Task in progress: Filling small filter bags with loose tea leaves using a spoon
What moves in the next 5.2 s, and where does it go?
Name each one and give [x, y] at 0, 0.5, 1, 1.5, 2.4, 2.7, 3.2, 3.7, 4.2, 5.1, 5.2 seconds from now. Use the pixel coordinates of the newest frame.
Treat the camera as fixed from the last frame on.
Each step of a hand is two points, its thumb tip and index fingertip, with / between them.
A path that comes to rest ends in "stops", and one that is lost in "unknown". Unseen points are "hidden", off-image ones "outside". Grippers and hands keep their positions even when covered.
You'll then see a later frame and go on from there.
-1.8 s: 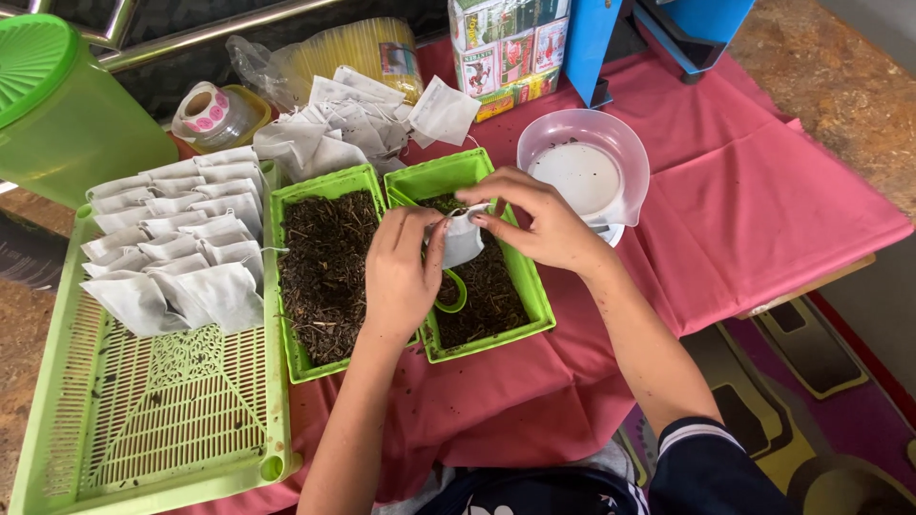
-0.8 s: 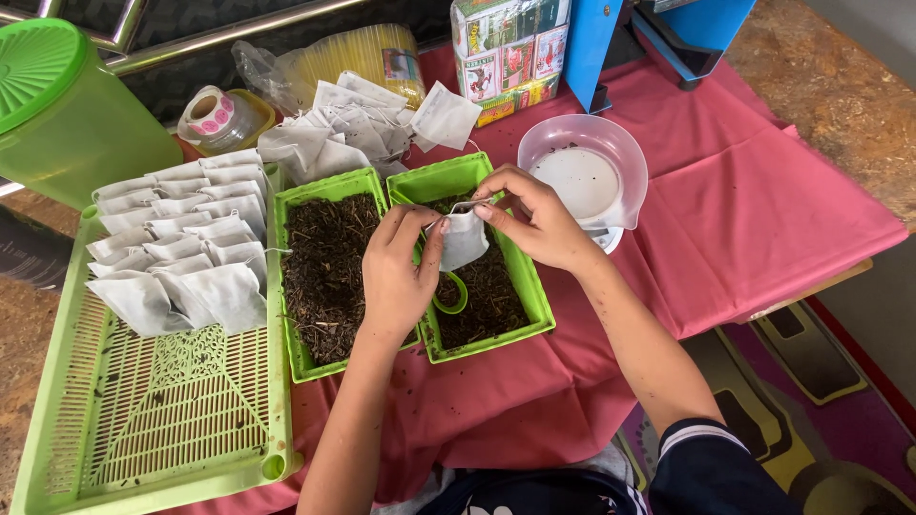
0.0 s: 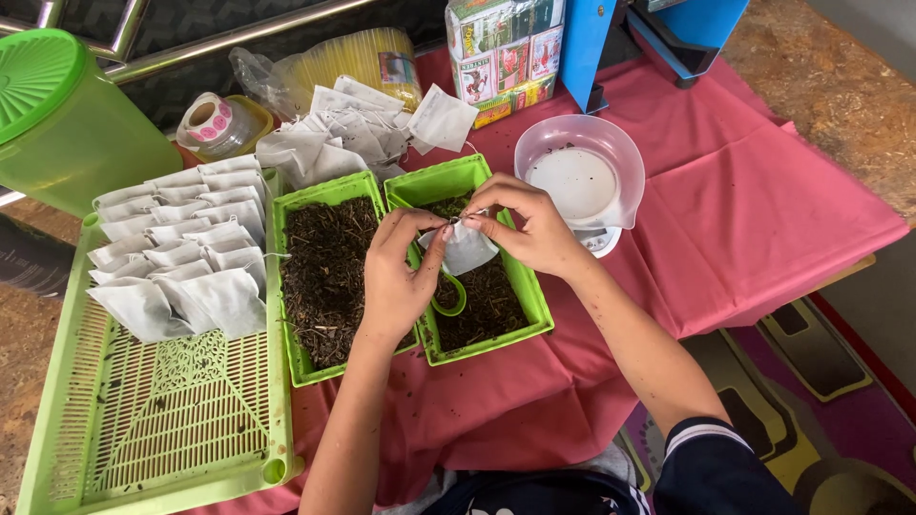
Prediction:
white filter bag with tea leaves: [465, 246] [454, 238] [457, 219] [449, 206] [429, 206] [432, 204] [429, 215] [425, 216] [433, 217] stops
left hand: [444, 226]/[445, 221] [431, 221]/[432, 218] [470, 248]/[437, 214] [456, 242]/[433, 217] [439, 229]/[412, 194] [446, 229]/[418, 198] [442, 237]/[421, 206] [439, 241]/[418, 207] [445, 240]/[426, 209] [449, 244]/[431, 219] [449, 244]/[432, 219]
right hand: [465, 220]/[460, 212] [456, 251]/[446, 220] [467, 227]/[458, 198] [468, 233]/[461, 202] [515, 213]/[512, 190] [604, 276]/[599, 272] [614, 293]/[607, 254] [618, 288]/[620, 292] stops

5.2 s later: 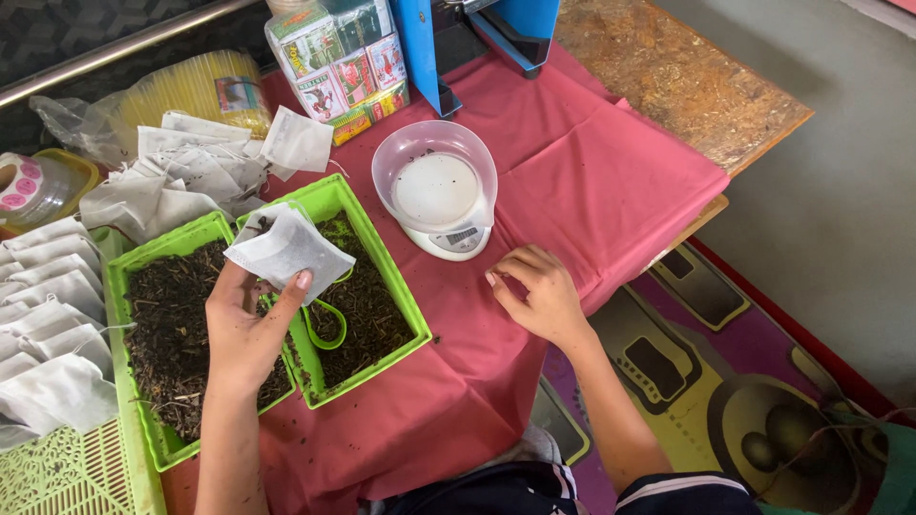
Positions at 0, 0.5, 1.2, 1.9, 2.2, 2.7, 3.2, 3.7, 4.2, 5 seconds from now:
white filter bag with tea leaves: [289, 250] [361, 268] [412, 148] [419, 149] [419, 149] [419, 149] [419, 149] [417, 156] [395, 131] [349, 275]
left hand: [305, 275]/[285, 251] [368, 299]/[349, 261] [406, 160]/[386, 161] [338, 149]/[337, 155] [335, 153]/[335, 159] [336, 151]/[334, 157] [342, 144]/[344, 152] [388, 135]/[388, 130] [370, 113]/[373, 107] [314, 254]/[336, 255]
right hand: [486, 276]/[492, 278] [383, 302]/[391, 271] [426, 152]/[442, 142] [510, 124]/[501, 119] [506, 127]/[497, 122] [507, 128]/[498, 123] [505, 122]/[494, 114] [428, 116]/[420, 103] [435, 108]/[440, 64] [328, 271]/[338, 276]

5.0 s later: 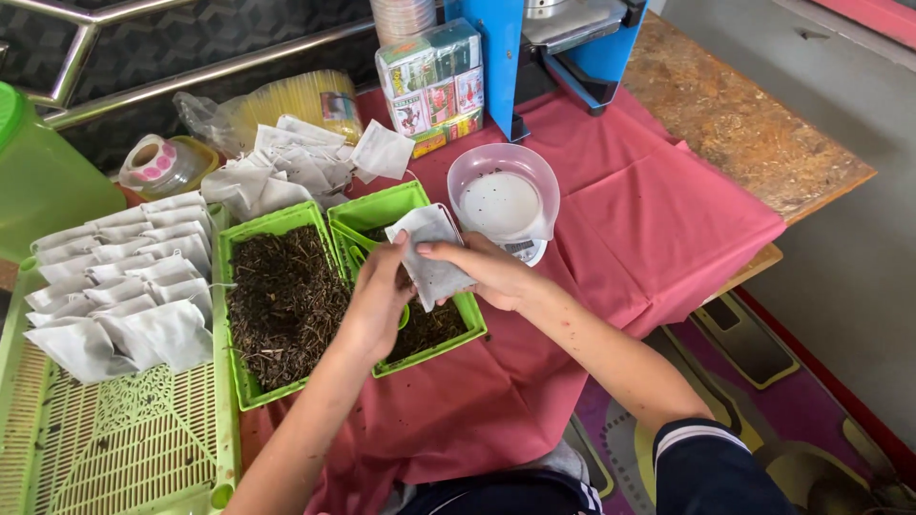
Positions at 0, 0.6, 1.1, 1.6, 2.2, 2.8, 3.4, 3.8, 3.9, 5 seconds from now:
white filter bag with tea leaves: [432, 255] [425, 271] [421, 268] [422, 273] [427, 260] [423, 250] [421, 246] [410, 249] [411, 251] [396, 245]
left hand: [407, 233]/[416, 241] [404, 251]/[423, 273] [405, 251]/[427, 279] [395, 251]/[426, 251] [403, 249]/[436, 239] [406, 248]/[447, 236] [393, 247]/[430, 236] [389, 241]/[429, 227] [388, 238]/[430, 225] [381, 235]/[389, 229]
right hand: [415, 249]/[417, 258] [407, 256]/[406, 273] [403, 247]/[406, 284] [391, 251]/[442, 269] [399, 266]/[423, 240] [400, 255]/[399, 249] [393, 248]/[390, 240] [388, 242]/[392, 234] [388, 239]/[390, 233] [407, 226]/[398, 214]

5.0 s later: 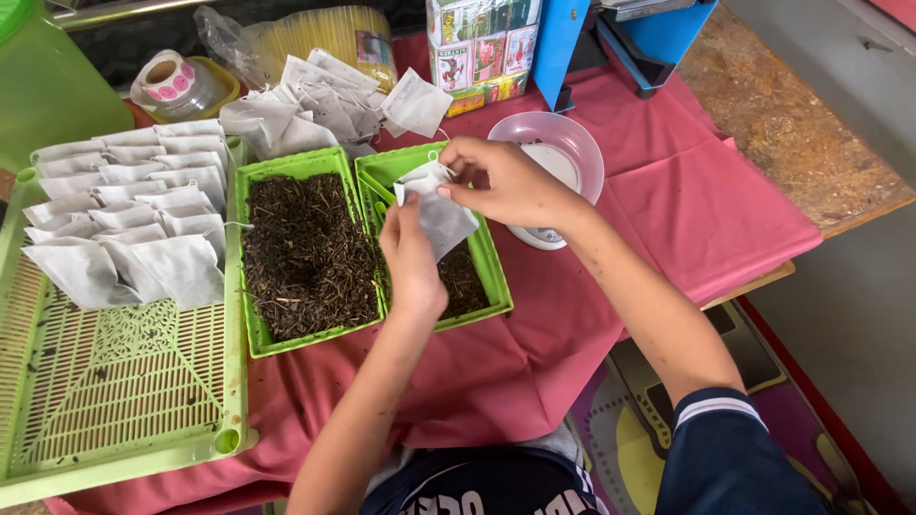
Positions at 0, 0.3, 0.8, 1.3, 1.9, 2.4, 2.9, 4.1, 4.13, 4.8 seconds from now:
white filter bag with tea leaves: [435, 209] [406, 180] [402, 185] [388, 184] [389, 167] [384, 159] [379, 156] [372, 155] [372, 154] [390, 173]
left hand: [415, 197]/[421, 191] [377, 160]/[392, 165] [380, 170]/[370, 165] [364, 172]/[368, 173] [371, 178]/[375, 177] [378, 177]/[372, 187] [377, 174]/[359, 197] [369, 173]/[368, 174] [370, 174]/[367, 174] [380, 181]/[375, 173]
right hand: [450, 190]/[442, 176] [421, 154]/[424, 152] [416, 167]/[426, 154] [399, 199]/[398, 183] [400, 203]/[395, 185] [399, 199]/[396, 190] [397, 199]/[393, 195] [404, 188]/[395, 183] [404, 189]/[395, 178] [401, 185]/[392, 168]

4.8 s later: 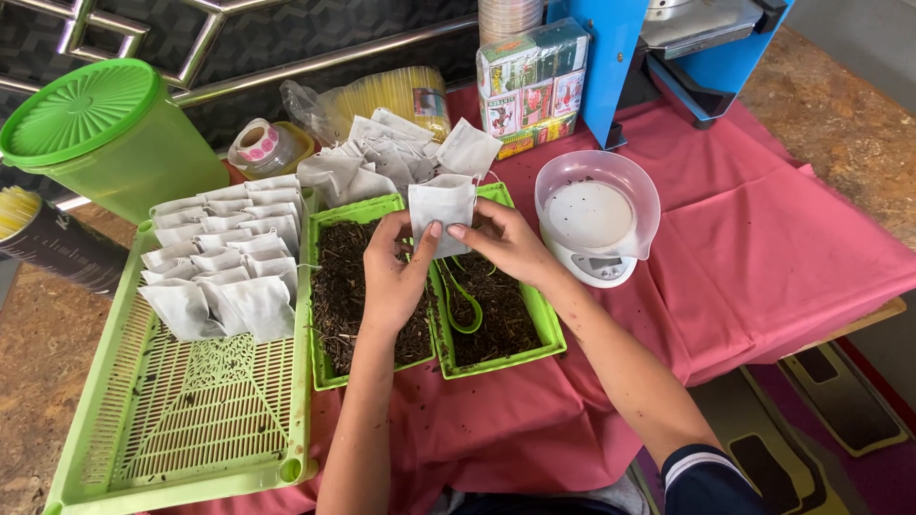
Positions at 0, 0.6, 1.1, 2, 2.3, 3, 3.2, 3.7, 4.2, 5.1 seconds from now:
white filter bag with tea leaves: [442, 216] [447, 197] [456, 265] [462, 246] [445, 225] [436, 187] [434, 195] [443, 207] [450, 220] [433, 200]
left hand: [433, 223]/[429, 216] [436, 225]/[427, 214] [437, 229]/[431, 213] [464, 258]/[442, 225] [443, 235]/[433, 217] [428, 223]/[424, 216] [424, 219]/[422, 211] [440, 230]/[431, 217] stops
right hand: [452, 226]/[444, 211] [452, 226]/[446, 212] [460, 223]/[466, 223] [467, 208]/[467, 196] [462, 215]/[457, 201] [454, 226]/[451, 218] stops

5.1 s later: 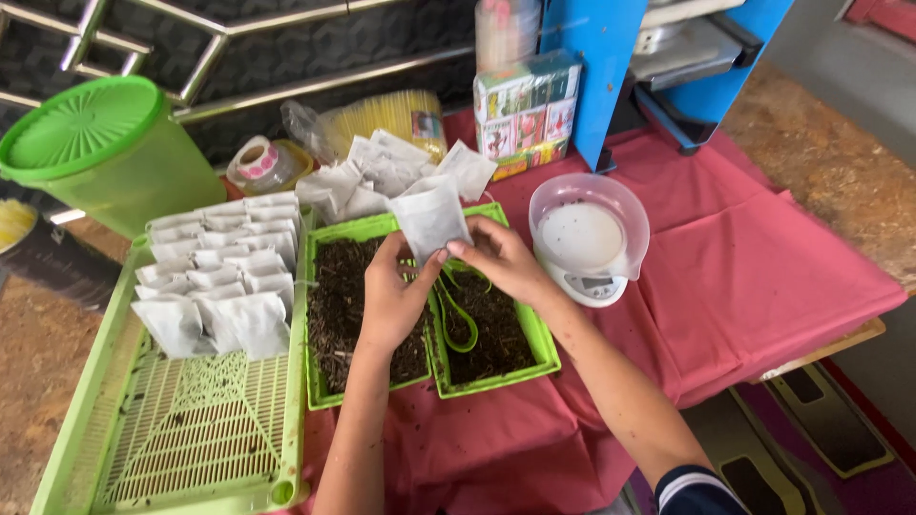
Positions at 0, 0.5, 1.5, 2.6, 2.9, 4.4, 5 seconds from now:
white filter bag with tea leaves: [431, 219] [438, 215] [434, 222] [446, 238] [451, 231] [444, 225] [435, 226]
left hand: [443, 249]/[428, 241] [434, 244]/[419, 228] [418, 244]/[397, 231] [452, 261]/[425, 242] [453, 258]/[434, 239] [443, 251]/[430, 238] [425, 241]/[424, 237]
right hand: [450, 246]/[445, 233] [452, 248]/[450, 245] [466, 233]/[451, 226] [451, 251]/[449, 237] [458, 238]/[457, 231] [460, 247]/[459, 214] [452, 246]/[442, 228]

